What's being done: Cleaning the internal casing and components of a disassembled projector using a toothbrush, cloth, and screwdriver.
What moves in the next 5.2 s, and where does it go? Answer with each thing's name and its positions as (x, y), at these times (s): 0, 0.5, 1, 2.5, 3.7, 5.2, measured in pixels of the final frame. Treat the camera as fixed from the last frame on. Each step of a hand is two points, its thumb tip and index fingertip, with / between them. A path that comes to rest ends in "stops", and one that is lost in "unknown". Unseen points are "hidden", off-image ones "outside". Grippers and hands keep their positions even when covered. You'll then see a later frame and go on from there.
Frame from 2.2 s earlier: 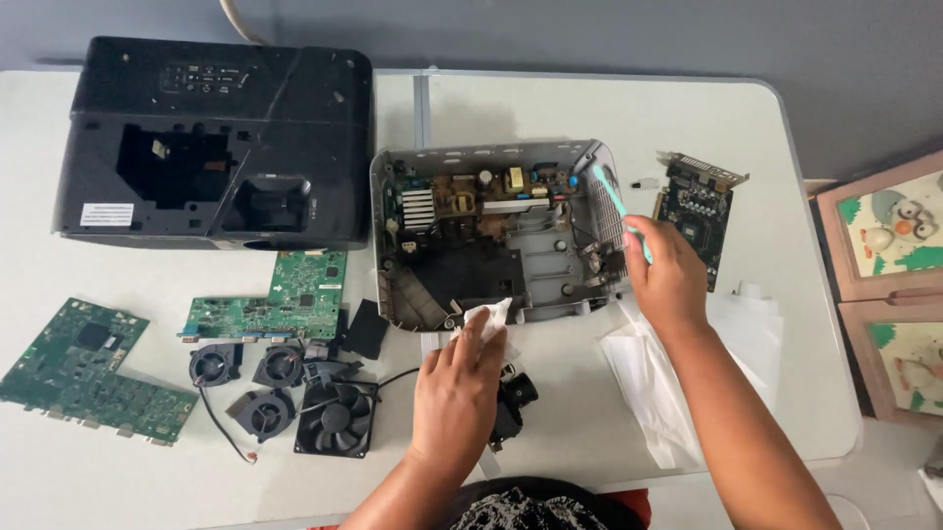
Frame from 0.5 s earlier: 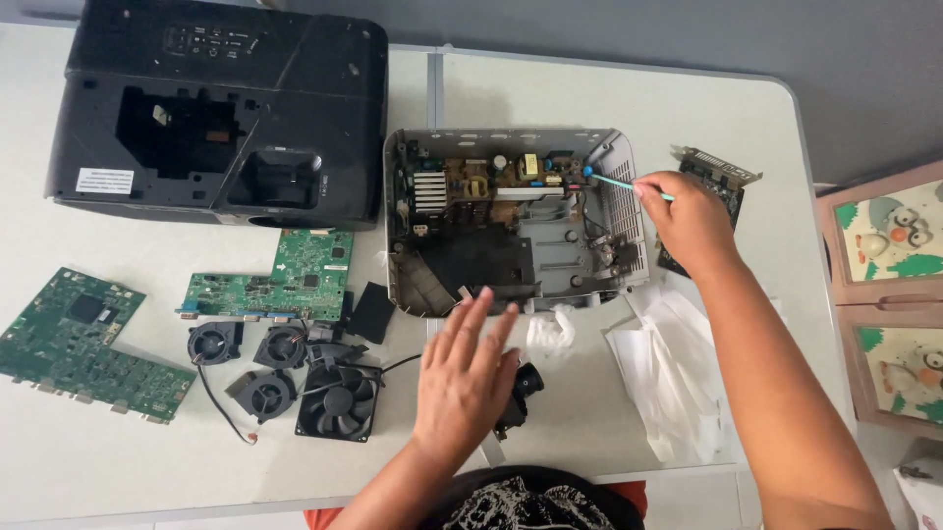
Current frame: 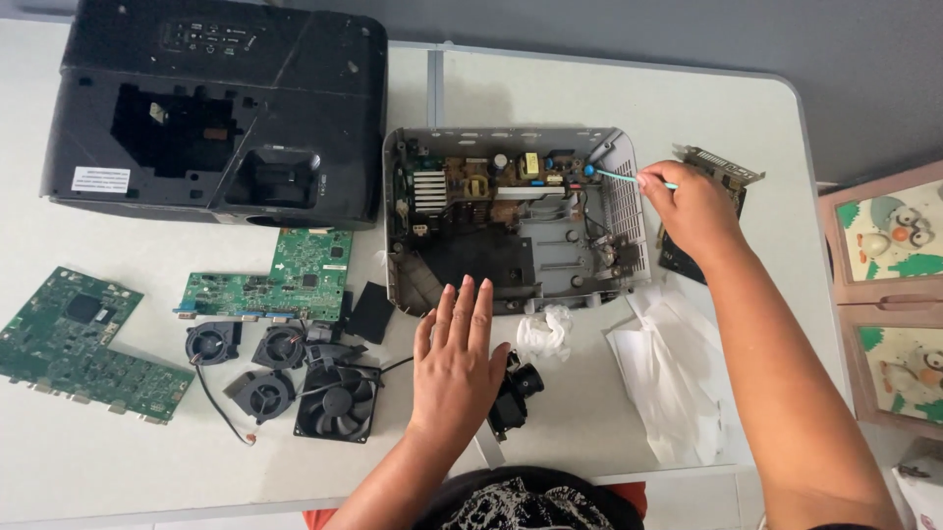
mint green toothbrush: (634, 180) (638, 178) (636, 183) (641, 219) (616, 225) (619, 223)
left hand: (504, 342)/(486, 285) (521, 354)/(501, 292) stops
right hand: (644, 177)/(641, 180) (648, 177)/(644, 178) (648, 180)/(643, 184) (652, 234)/(649, 221) (622, 248)/(624, 233) (625, 243)/(626, 228)

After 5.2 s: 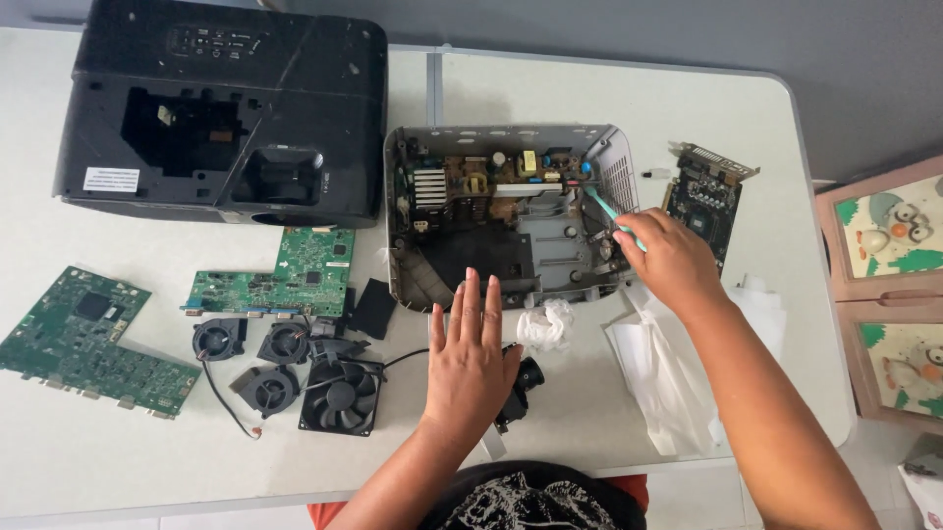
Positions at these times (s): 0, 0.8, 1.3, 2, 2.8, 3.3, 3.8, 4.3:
mint green toothbrush: (614, 218) (633, 217) (720, 225) (817, 289) (804, 291) (772, 304) (728, 285) (716, 297)
thin black wire: (593, 213) (593, 213) (593, 213) (613, 219) (645, 229) (623, 290) (654, 285) (606, 310)
left hand: (518, 351)/(493, 282) (516, 351)/(494, 280) (520, 321)/(507, 269) (591, 185)/(584, 187) (623, 243)/(624, 248) (586, 302)/(597, 301) (638, 299)/(635, 302) (573, 335)/(571, 333)
right hand: (621, 237)/(622, 222) (641, 225)/(642, 217) (748, 234)/(727, 229) (810, 318)/(787, 311) (809, 314)/(787, 308) (782, 315)/(759, 311) (706, 281)/(704, 284) (698, 292)/(692, 290)

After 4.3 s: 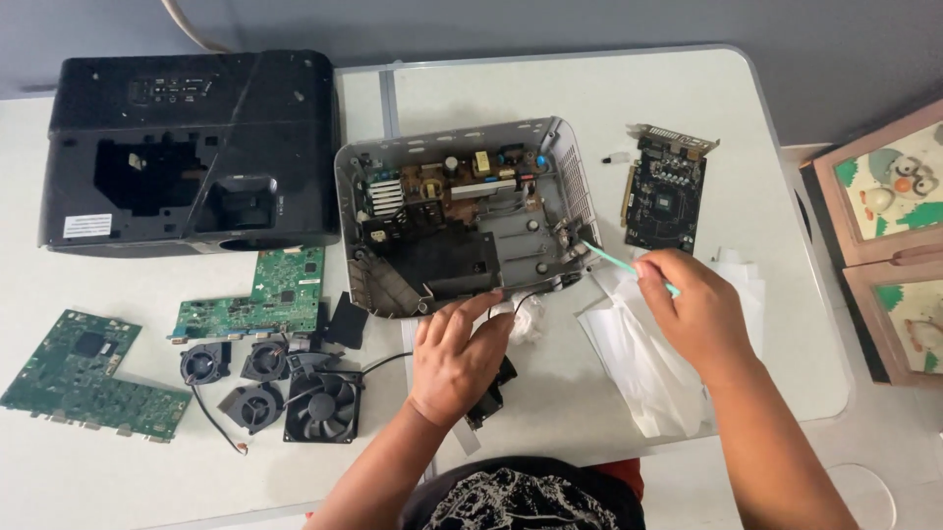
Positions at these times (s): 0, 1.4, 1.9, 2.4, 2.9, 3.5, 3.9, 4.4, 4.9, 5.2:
mint green toothbrush: (631, 268) (613, 429) stops
crumpled white tissue: (526, 317) (559, 319) (557, 310) (554, 350) (555, 388) (586, 300) (514, 322) (539, 301) (537, 293) (565, 313)
thin black wire: (533, 293) (551, 316) (552, 328) (549, 364) (564, 317) (518, 310) (522, 315) (525, 321) (522, 318) (521, 308)
left hand: (509, 321)/(508, 319) (535, 370)/(531, 369) (539, 395)/(545, 394) (558, 403)/(540, 391) (571, 343)/(574, 329) (541, 339)/(551, 332) (512, 355)/(506, 322) (517, 363)/(512, 331) (515, 361)/(516, 331) (499, 355)/(498, 326)
right hand: (641, 267)/(637, 265) (581, 318)/(575, 314) (570, 291)/(560, 288) (569, 329)/(564, 329) (564, 384)/(561, 375) (600, 297)/(591, 282) (527, 351)/(511, 321) (550, 316)/(541, 299) (545, 310)/(541, 298) (567, 331)/(570, 314)

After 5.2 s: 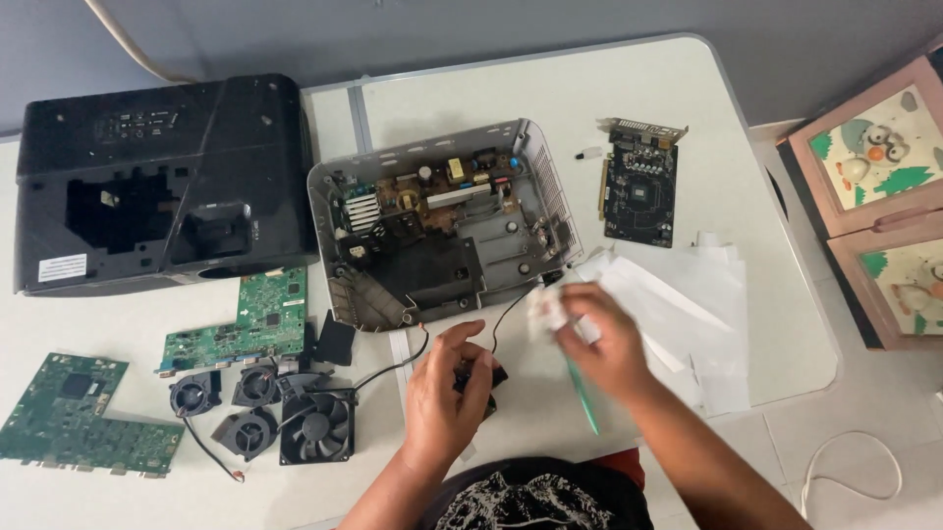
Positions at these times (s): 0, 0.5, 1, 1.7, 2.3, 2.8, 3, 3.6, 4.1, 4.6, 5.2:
mint green toothbrush: (579, 383) (579, 383) (567, 362) (552, 359) (610, 304) (566, 210) (535, 205) (509, 223) (519, 211) stops
crumpled white tissue: (548, 311) (570, 163) stops
left hand: (481, 358)/(478, 329) (482, 367)/(477, 342) (452, 322)/(452, 317) (445, 324)/(445, 322) (445, 339)/(443, 343) stops
right hand: (549, 328)/(551, 311) (616, 201)/(617, 191) (577, 394)/(582, 377) (557, 395)/(559, 359) (620, 381)/(616, 333) (613, 256)/(605, 202) (579, 210)/(570, 193) (534, 227)/(537, 216) (546, 209)/(549, 199) stops

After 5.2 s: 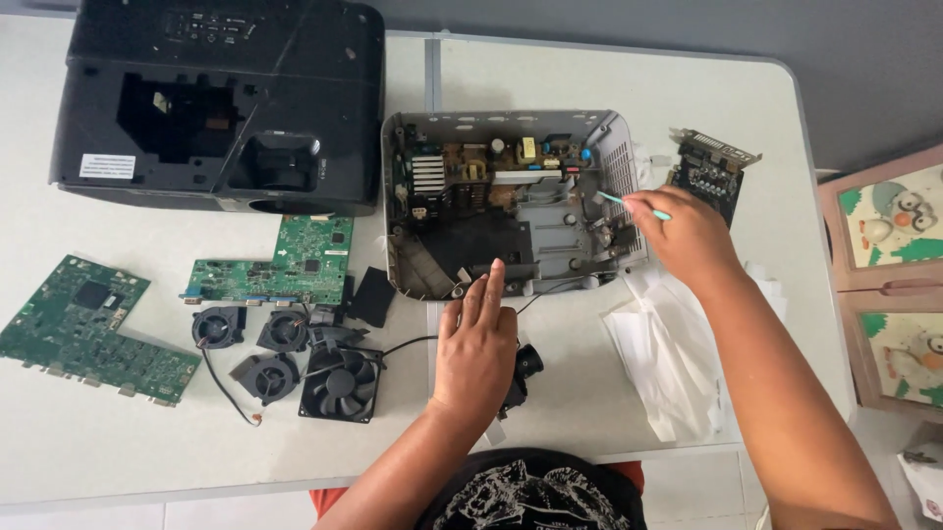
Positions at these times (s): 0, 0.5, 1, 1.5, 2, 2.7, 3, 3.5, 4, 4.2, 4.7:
mint green toothbrush: (632, 205) (642, 210) (663, 204) (658, 283) (714, 314) stops
left hand: (501, 319)/(501, 327) (505, 318)/(504, 327) (508, 312)/(506, 317) (584, 206)/(587, 209) (600, 191)/(590, 190) (590, 197)/(589, 191) (597, 192)/(590, 192) (596, 203)/(594, 202) (586, 224)/(595, 211) (583, 228)/(597, 217) (594, 209)/(583, 217)
right hand: (628, 205)/(631, 197) (638, 210)/(638, 201) (670, 195)/(665, 191) (663, 292)/(654, 284) (733, 328)/(713, 316) stops

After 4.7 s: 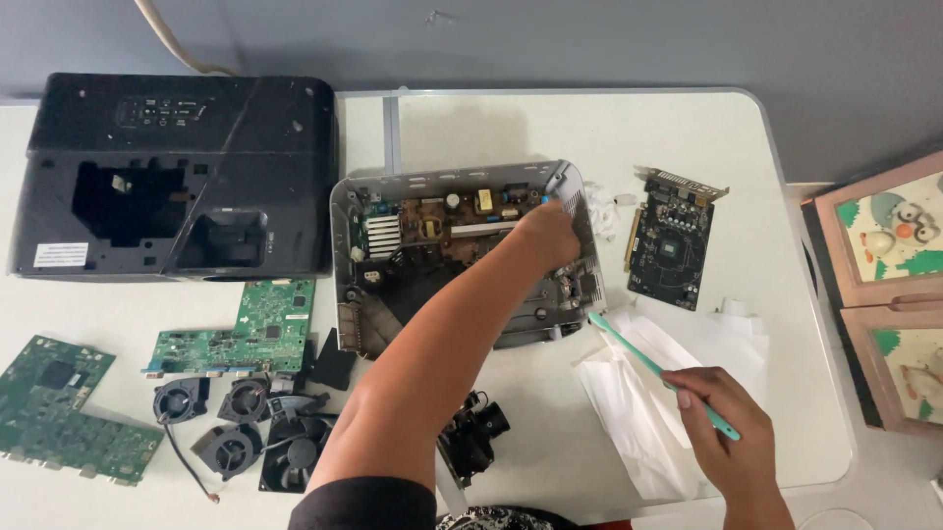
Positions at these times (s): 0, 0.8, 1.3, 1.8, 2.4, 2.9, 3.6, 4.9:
mint green toothbrush: (663, 374) (662, 358) (562, 270) (581, 255) (573, 258) (570, 243) (568, 272) (560, 267)
thin black wire: hidden (481, 344) (532, 297) (515, 306) stops
left hand: (557, 253)/(548, 261) (523, 260)/(528, 266) (508, 310)/(502, 321) (498, 327)/(495, 337) (492, 333)/(496, 340) stops
right hand: (684, 393)/(667, 379) (686, 381)/(670, 362) (554, 276)/(563, 271) (582, 255)/(588, 248) (572, 258)/(576, 253) (567, 245)/(573, 235) (568, 274)/(573, 264) (554, 272)/(559, 263)

